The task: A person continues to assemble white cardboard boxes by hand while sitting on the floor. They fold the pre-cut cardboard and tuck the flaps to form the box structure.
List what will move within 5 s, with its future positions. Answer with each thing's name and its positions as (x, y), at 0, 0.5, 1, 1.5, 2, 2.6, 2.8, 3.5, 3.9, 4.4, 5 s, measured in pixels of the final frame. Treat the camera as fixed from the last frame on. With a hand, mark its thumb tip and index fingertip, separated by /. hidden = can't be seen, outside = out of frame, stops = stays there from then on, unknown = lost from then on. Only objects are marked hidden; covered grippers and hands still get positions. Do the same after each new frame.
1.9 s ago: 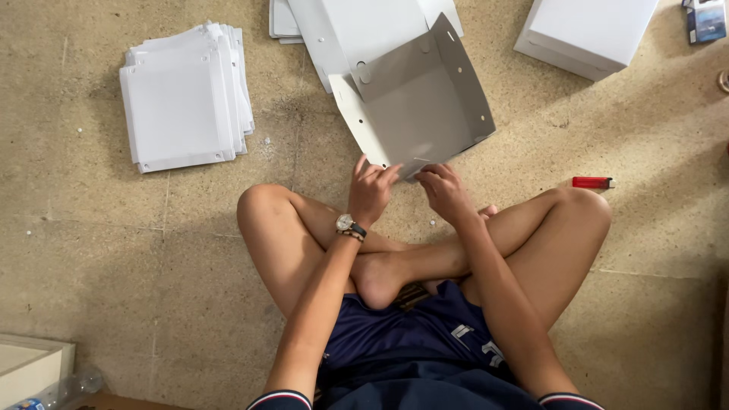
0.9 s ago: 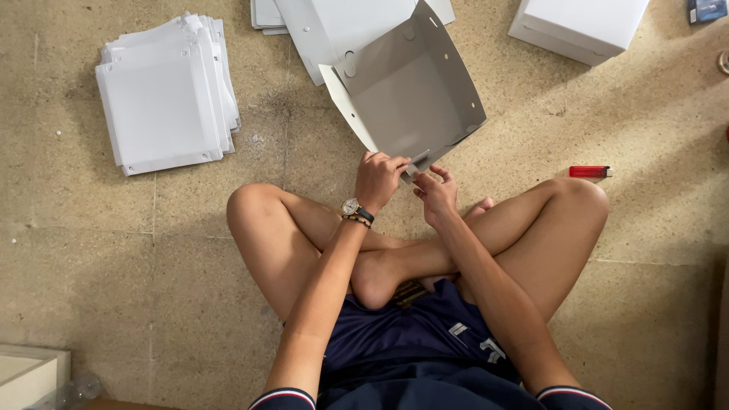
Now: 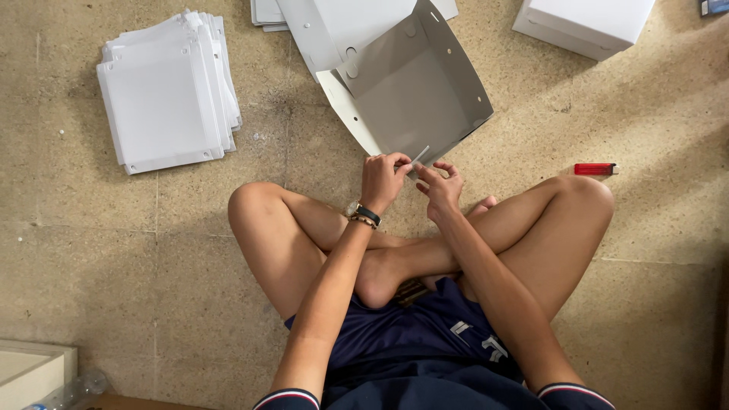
deep white cardboard box base with grey inside: (408, 91) (409, 90) (406, 94) (414, 103) (413, 104) (435, 110) (447, 118) (419, 117) (387, 129) (388, 123) (390, 123)
left hand: (412, 164)/(411, 164) (417, 163)/(415, 164) (405, 180)/(403, 169) (392, 186)/(388, 181) (393, 181)/(391, 183) (379, 181)/(380, 151) (375, 184)/(377, 152) (410, 185)/(406, 183) (416, 168)/(411, 166) (415, 156)/(410, 158) (409, 173)/(407, 176)
right hand: (416, 166)/(436, 164) (416, 168)/(434, 162) (432, 171)/(436, 143) (402, 190)/(403, 177) (398, 185)/(404, 182) (496, 168)/(489, 153) (462, 171)/(450, 150) (450, 183)/(447, 178) (442, 176)/(460, 169) (443, 172)/(443, 173) (453, 168)/(452, 170)

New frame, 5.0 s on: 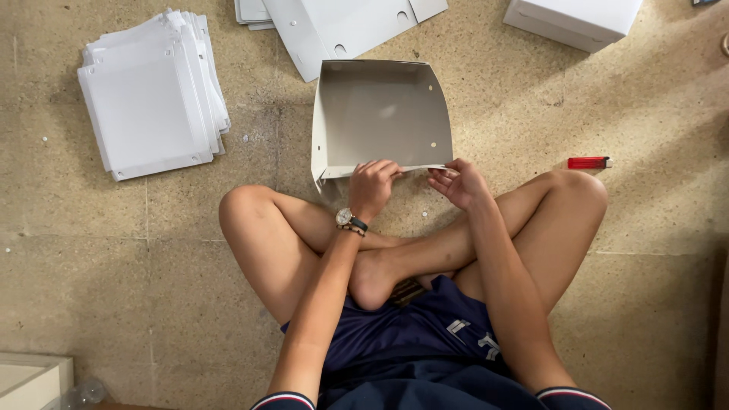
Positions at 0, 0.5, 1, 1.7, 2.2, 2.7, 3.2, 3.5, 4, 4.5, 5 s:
deep white cardboard box base with grey inside: (382, 121) (380, 117) (374, 118) (365, 108) (354, 102) (362, 107) (365, 105) (365, 105) (367, 107) (360, 113) (365, 119)
left hand: (402, 171)/(400, 174) (391, 189)/(390, 191) (414, 180)/(418, 178) (410, 156)/(404, 152) (387, 135)/(392, 129) (410, 145)/(417, 140) (417, 146)/(421, 141) (419, 146)/(423, 142) (421, 149)/(427, 144) (416, 161)/(418, 144) (411, 170)/(412, 160)
right hand: (446, 165)/(446, 166) (450, 164)/(448, 165) (438, 143)/(438, 153) (419, 153)/(421, 155) (413, 157)/(411, 154) (420, 151)/(416, 152) (426, 147)/(424, 153) (427, 147)/(427, 154) (425, 149)/(423, 150) (435, 149)/(421, 154) (434, 154)/(441, 141)

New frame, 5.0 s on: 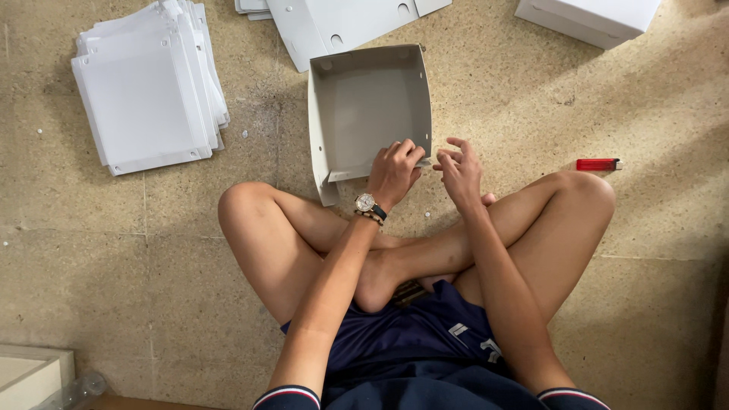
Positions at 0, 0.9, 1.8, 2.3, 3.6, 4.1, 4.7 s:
deep white cardboard box base with grey inside: (370, 116) (369, 115) (403, 127) (403, 125) (401, 122) stops
left hand: (416, 169)/(418, 160) (349, 168)/(361, 143) (372, 193)/(372, 199) (369, 191)/(363, 195) (360, 180)/(363, 185) (373, 189)/(376, 188) (384, 192)/(376, 193)
right hand: (440, 153)/(448, 140) (428, 159)/(430, 137) (413, 193)/(408, 189) (427, 187)/(418, 183) (413, 187)/(409, 186) (402, 199)/(395, 189) (402, 191)/(402, 187)

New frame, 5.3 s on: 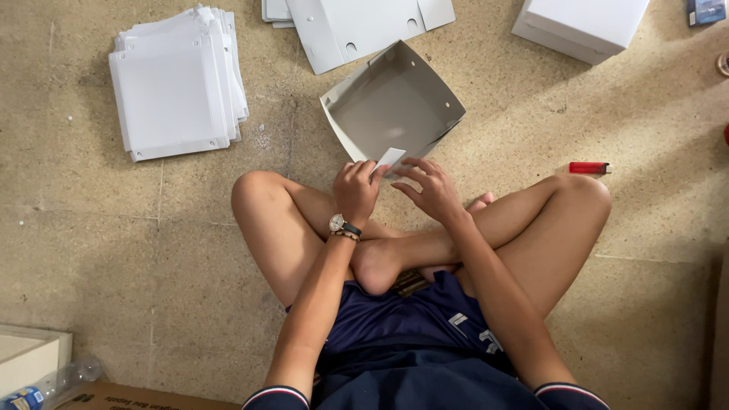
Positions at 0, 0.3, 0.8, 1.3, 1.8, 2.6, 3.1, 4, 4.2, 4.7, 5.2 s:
deep white cardboard box base with grey inside: (392, 108) (391, 102) (394, 101) (396, 99) (396, 99) (398, 102) (390, 103) (375, 111) (378, 123) (430, 137) (470, 73)
left hand: (391, 167)/(375, 173) (393, 166)/(384, 163) (392, 168)/(390, 168) (399, 167)/(398, 164) (400, 167)/(404, 163) (393, 171)/(394, 169) (347, 166)/(361, 155) (347, 158)/(317, 133) (342, 154)/(323, 132) (380, 158)/(371, 137) (285, 134)/(266, 118)
right hand: (394, 183)/(395, 173) (406, 163)/(426, 163) (408, 174)/(425, 167) (405, 170)/(423, 165) (405, 166)/(422, 163) (448, 156)/(462, 145) (468, 145)/(483, 140) (458, 135)/(464, 132) (459, 132)/(467, 124) (481, 155)/(486, 147) (484, 129)/(502, 119)

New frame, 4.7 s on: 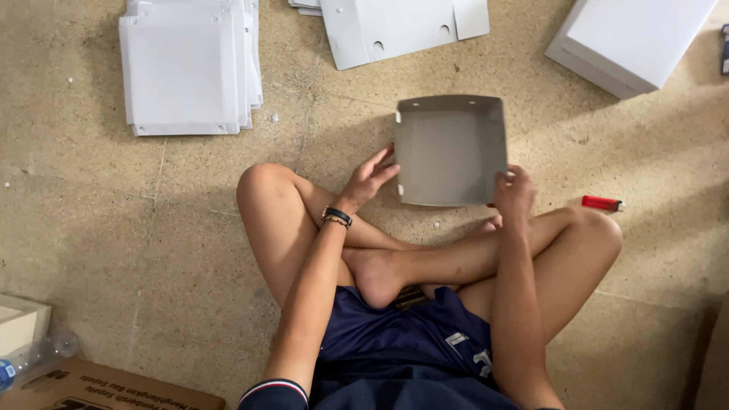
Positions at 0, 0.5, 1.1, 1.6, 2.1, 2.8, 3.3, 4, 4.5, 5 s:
deep white cardboard box base with grey inside: (450, 151) (500, 90) (497, 69) (497, 69) (497, 69) (497, 69) (497, 69) (497, 69) (505, 54) (525, 45)
white cardboard lid sheet: (179, 73) (179, 73) (168, 71) (161, 73) (150, 69) outside (80, 162) (282, 143) (392, 162) (409, 149)
left hand: (398, 168)/(390, 144) (302, 131)/(283, 111) (223, 134)/(223, 85) (189, 124)/(198, 127) (177, 89)/(160, 94) outside (104, 253)/(83, 244) (253, 213)/(241, 203) (351, 189)/(338, 176) (371, 177)/(353, 154)
right hand: (497, 175)/(503, 167) (505, 150)/(524, 142) (498, 132)/(518, 128) (503, 140)/(517, 135) (497, 139)/(499, 147) (483, 159)/(501, 144) (337, 145)/(341, 145) (421, 131)/(402, 135) (498, 106)/(486, 122) (484, 148)/(487, 148)

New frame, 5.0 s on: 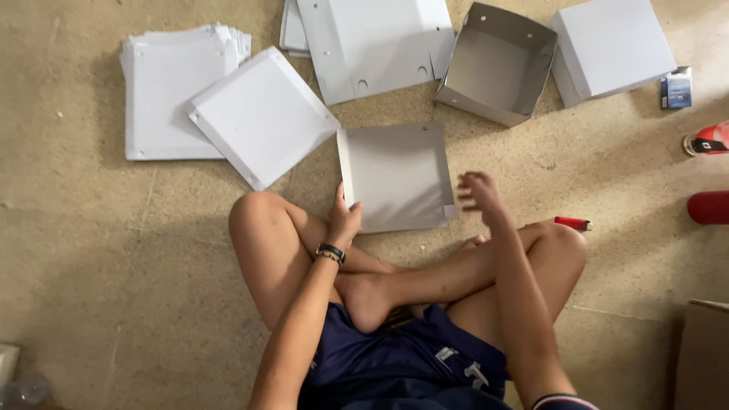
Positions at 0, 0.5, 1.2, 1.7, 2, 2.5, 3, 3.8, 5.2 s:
white cardboard lid sheet: (395, 178) (399, 177) (397, 184) (392, 187) (403, 182) (410, 188) (426, 174) (405, 160) (391, 152)
left hand: (360, 204)/(342, 183) (359, 201)/(343, 178) (356, 211)/(347, 183) (365, 213)/(355, 183) (364, 200)/(348, 178) (371, 205)/(357, 180) (385, 223)/(385, 208) (390, 218)/(392, 211) (395, 217)/(399, 215)
right hand: (463, 175)/(467, 175) (453, 201)/(455, 195) (446, 228)/(449, 196) (442, 233)/(437, 200) (450, 206)/(472, 188) (394, 236)/(396, 231) (423, 221)/(407, 219) (404, 222)/(403, 222) (404, 214)/(398, 216)

